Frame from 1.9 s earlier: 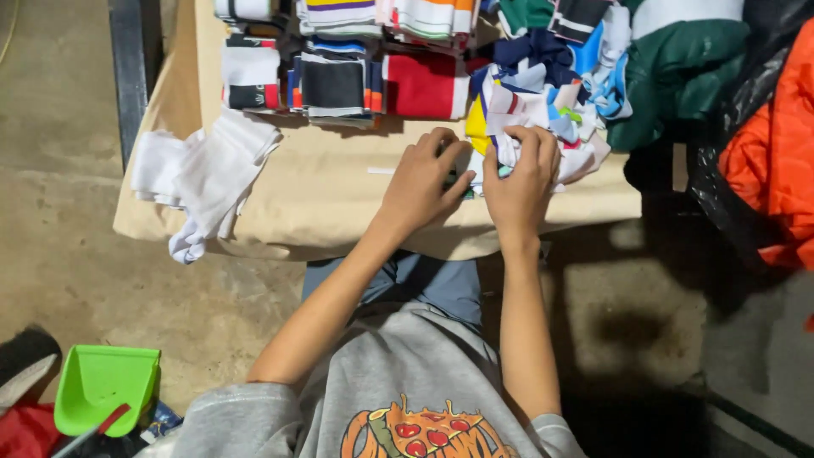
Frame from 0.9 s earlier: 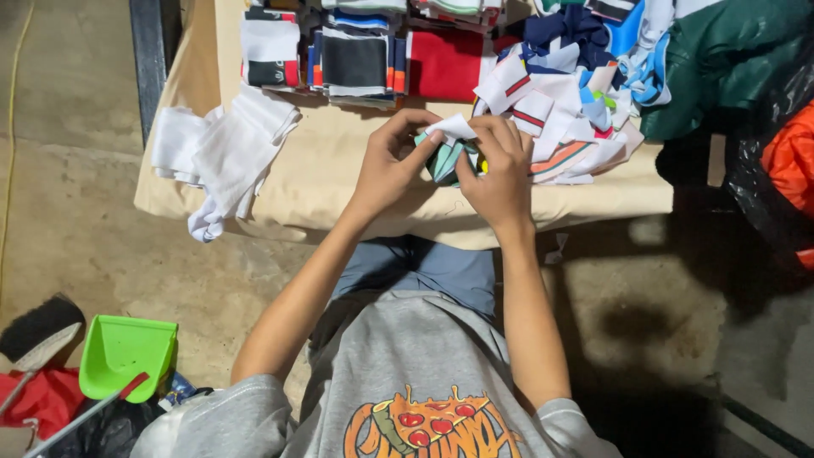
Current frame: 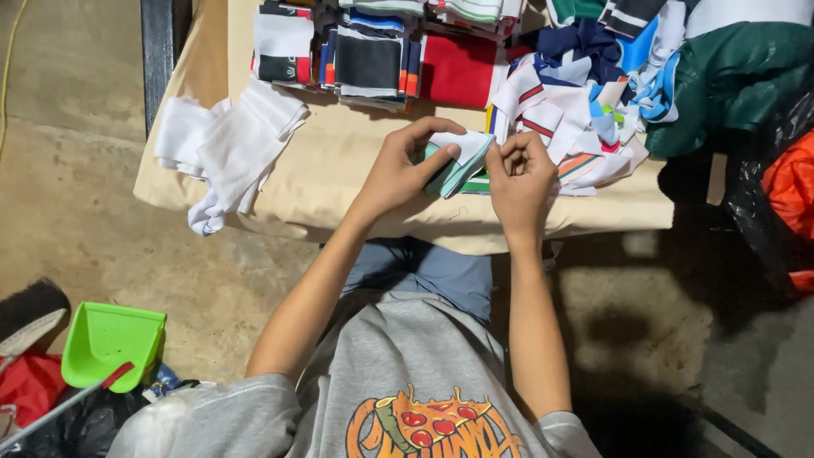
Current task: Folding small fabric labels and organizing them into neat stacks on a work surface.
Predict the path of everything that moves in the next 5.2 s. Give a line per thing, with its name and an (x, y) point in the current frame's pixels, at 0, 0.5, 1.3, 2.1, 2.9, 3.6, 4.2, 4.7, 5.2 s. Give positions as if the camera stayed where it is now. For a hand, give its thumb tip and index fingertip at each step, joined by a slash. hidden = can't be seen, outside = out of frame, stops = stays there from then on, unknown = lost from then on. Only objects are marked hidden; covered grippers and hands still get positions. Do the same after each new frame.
mint green fabric strip with black stripe: (458, 160) (457, 160) (476, 144) (489, 146) (485, 158) (522, 86) outside (443, 100) (429, 127)
left hand: (456, 151)/(462, 130) (451, 150)/(456, 110) (435, 130)/(440, 109) (462, 157)/(464, 141) (454, 148)/(455, 133) (525, 33)/(521, 29) (508, 5)/(506, 10) (431, 59)/(433, 92) (434, 113)/(438, 108)
right hand: (494, 144)/(500, 158) (480, 147)/(481, 158) (472, 163)/(486, 145) (502, 140)/(501, 137) (501, 149)/(499, 138) (559, 44)/(549, 56) (526, 6)/outside (434, 138)/(467, 94) (451, 124)/(444, 116)

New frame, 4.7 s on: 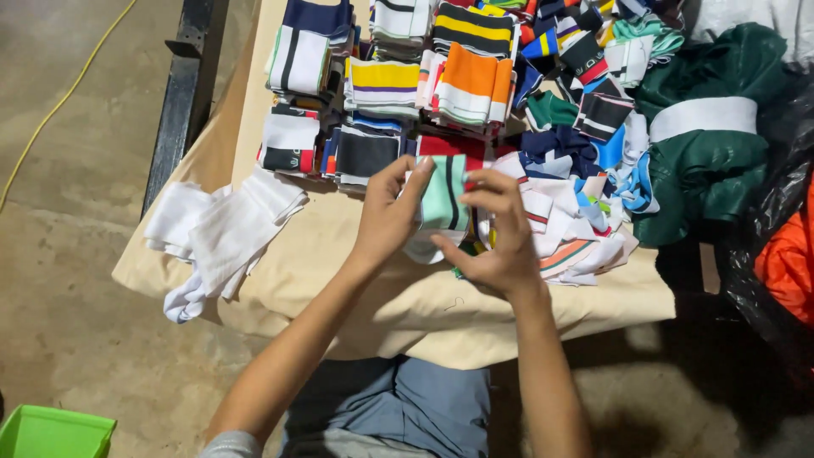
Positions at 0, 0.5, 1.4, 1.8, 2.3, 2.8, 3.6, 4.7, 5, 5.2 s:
mint green fabric strip with black stripe: (443, 198) (431, 218) (436, 231) (446, 225) (444, 229) (474, 228) (445, 227) (481, 209) (465, 210) (450, 215)
left hand: (429, 162)/(430, 191) (432, 210)/(435, 205) (403, 185)/(423, 141) (452, 231)/(454, 180) (452, 231)/(447, 212) (449, 241)/(443, 235) (442, 221)/(454, 215) (438, 216)/(437, 198) (432, 215)/(442, 191) (424, 210)/(441, 185)
right hand: (432, 234)/(465, 193) (449, 220)/(441, 213) (466, 204)/(471, 224) (467, 213)/(462, 231) (455, 214)/(455, 221) (545, 197)/(523, 223) (475, 219)/(450, 204) (553, 190)/(557, 175) (496, 204)/(526, 181) (447, 225)/(445, 217)

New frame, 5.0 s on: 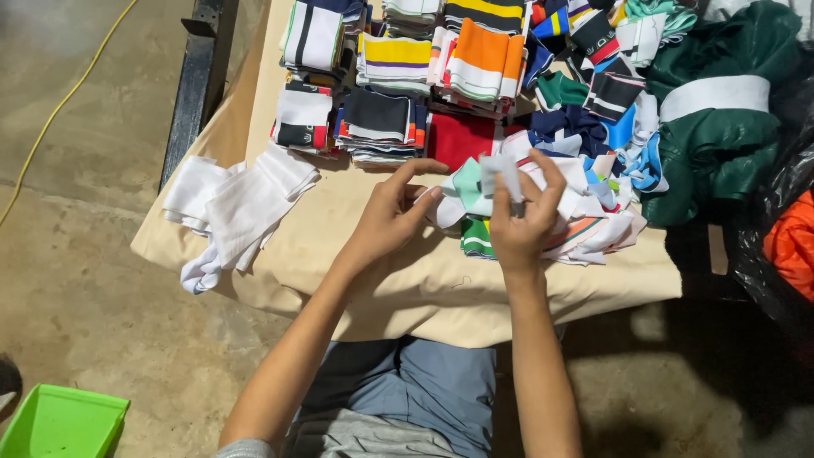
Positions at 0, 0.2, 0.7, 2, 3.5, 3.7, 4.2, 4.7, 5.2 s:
mint green fabric strip with black stripe: (471, 187) (456, 192) (456, 196) (452, 216) (446, 194) (473, 212) (444, 217) stops
left hand: (438, 192)/(448, 168) (430, 187)/(447, 162) (440, 202)/(448, 170) (442, 186)/(455, 177) (318, 182)/(322, 172) (386, 197)/(389, 191) (439, 219)/(439, 201) (427, 219)/(442, 199) (415, 207)/(426, 185)
right hand: (502, 182)/(532, 158) (452, 203)/(451, 194) (456, 202)/(448, 195) (457, 192)/(459, 185) (570, 206)/(553, 180) (563, 189)/(581, 175) (445, 204)/(459, 198) (437, 214)/(437, 211) (455, 226)/(447, 228)

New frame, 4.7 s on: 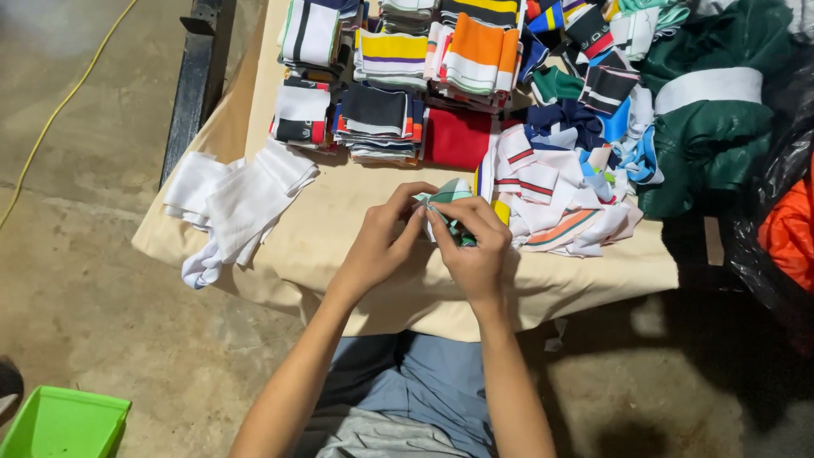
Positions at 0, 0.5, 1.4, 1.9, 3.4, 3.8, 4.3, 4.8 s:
mint green fabric strip with black stripe: (445, 206) (440, 210) (425, 225) (409, 211) (433, 219) (432, 213) (403, 212) (297, 115)
left hand: (422, 213)/(437, 192) (410, 201)/(421, 179) (432, 190)/(461, 176) (369, 166)/(385, 146) (422, 206)/(434, 189) (414, 200)/(417, 180) (376, 200)/(370, 194) (271, 127)/(251, 126)
right hand: (432, 208)/(432, 204) (450, 219)/(443, 221) (417, 256)/(432, 209) (456, 247)/(447, 231) (455, 211)/(477, 189) (446, 211)/(450, 203) (417, 209)/(424, 197) (284, 97)/(289, 86)

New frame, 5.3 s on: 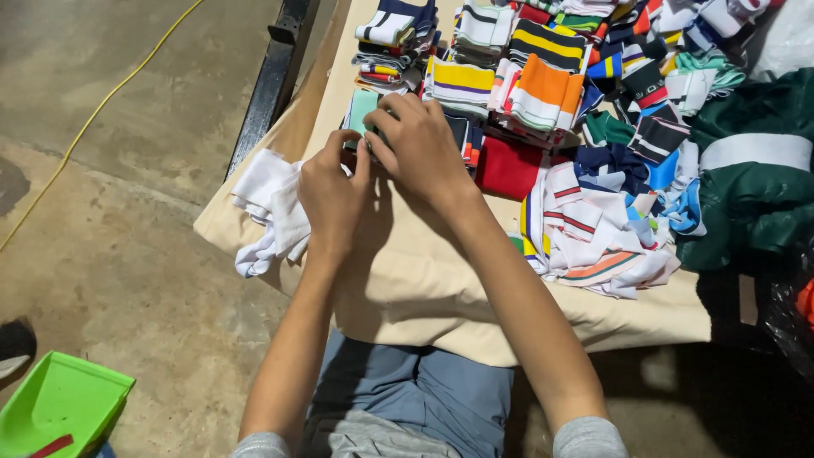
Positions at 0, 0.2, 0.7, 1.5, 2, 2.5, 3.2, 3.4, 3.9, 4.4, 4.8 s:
label stack with white black-striped top: (384, 43) (384, 43) (384, 43) (384, 35) (378, 47) (379, 56) (378, 54) (377, 55) (378, 59) (381, 41) (377, 60)
left hand: (362, 144)/(358, 141) (378, 143)/(377, 144) (416, 96)/(415, 95) (359, 7)/(366, 25) (359, 34)/(377, 33) outside/(387, 40) outside/(390, 18) outside/(387, 16) (367, 4)/(382, 31) (372, 4)/(383, 18) outside/(381, 29)
right hand: (370, 135)/(371, 125) (411, 152)/(413, 145) (484, 138)/(480, 133) (382, 58)/(380, 28) (380, 35)/outside (377, 72)/(371, 26) (389, 85)/(372, 17) (385, 86)/(371, 18) (379, 83)/(374, 17) (370, 16)/outside (373, 26)/(378, 10)

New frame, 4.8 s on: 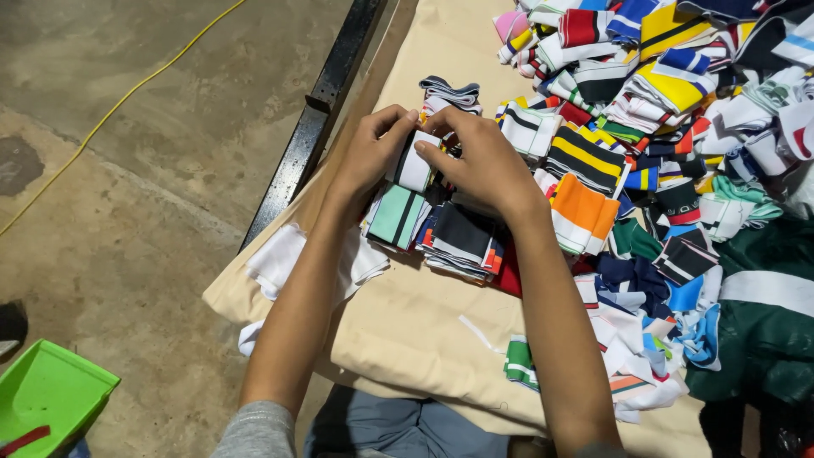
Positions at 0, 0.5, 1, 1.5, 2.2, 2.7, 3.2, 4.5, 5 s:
label stack with white black-striped top: (416, 160) (418, 147) (413, 146) (410, 144) (405, 141) (406, 140) (409, 124) (432, 121) (417, 115)
left hand: (424, 110)/(425, 132) (418, 120)/(417, 136) (418, 124)/(400, 143) (407, 116)/(410, 106) (397, 111)/(406, 117) (394, 110)/(403, 117) (396, 97)/(406, 96) (405, 167)/(406, 164) (364, 105)/(391, 114)
right hand: (419, 146)/(425, 126) (408, 178)/(421, 124) (399, 154)/(424, 142) (425, 185)/(410, 128) (436, 179)/(412, 124) (436, 172)/(411, 123) (442, 160)/(415, 101) (445, 168)/(440, 101) (431, 159)/(428, 101)

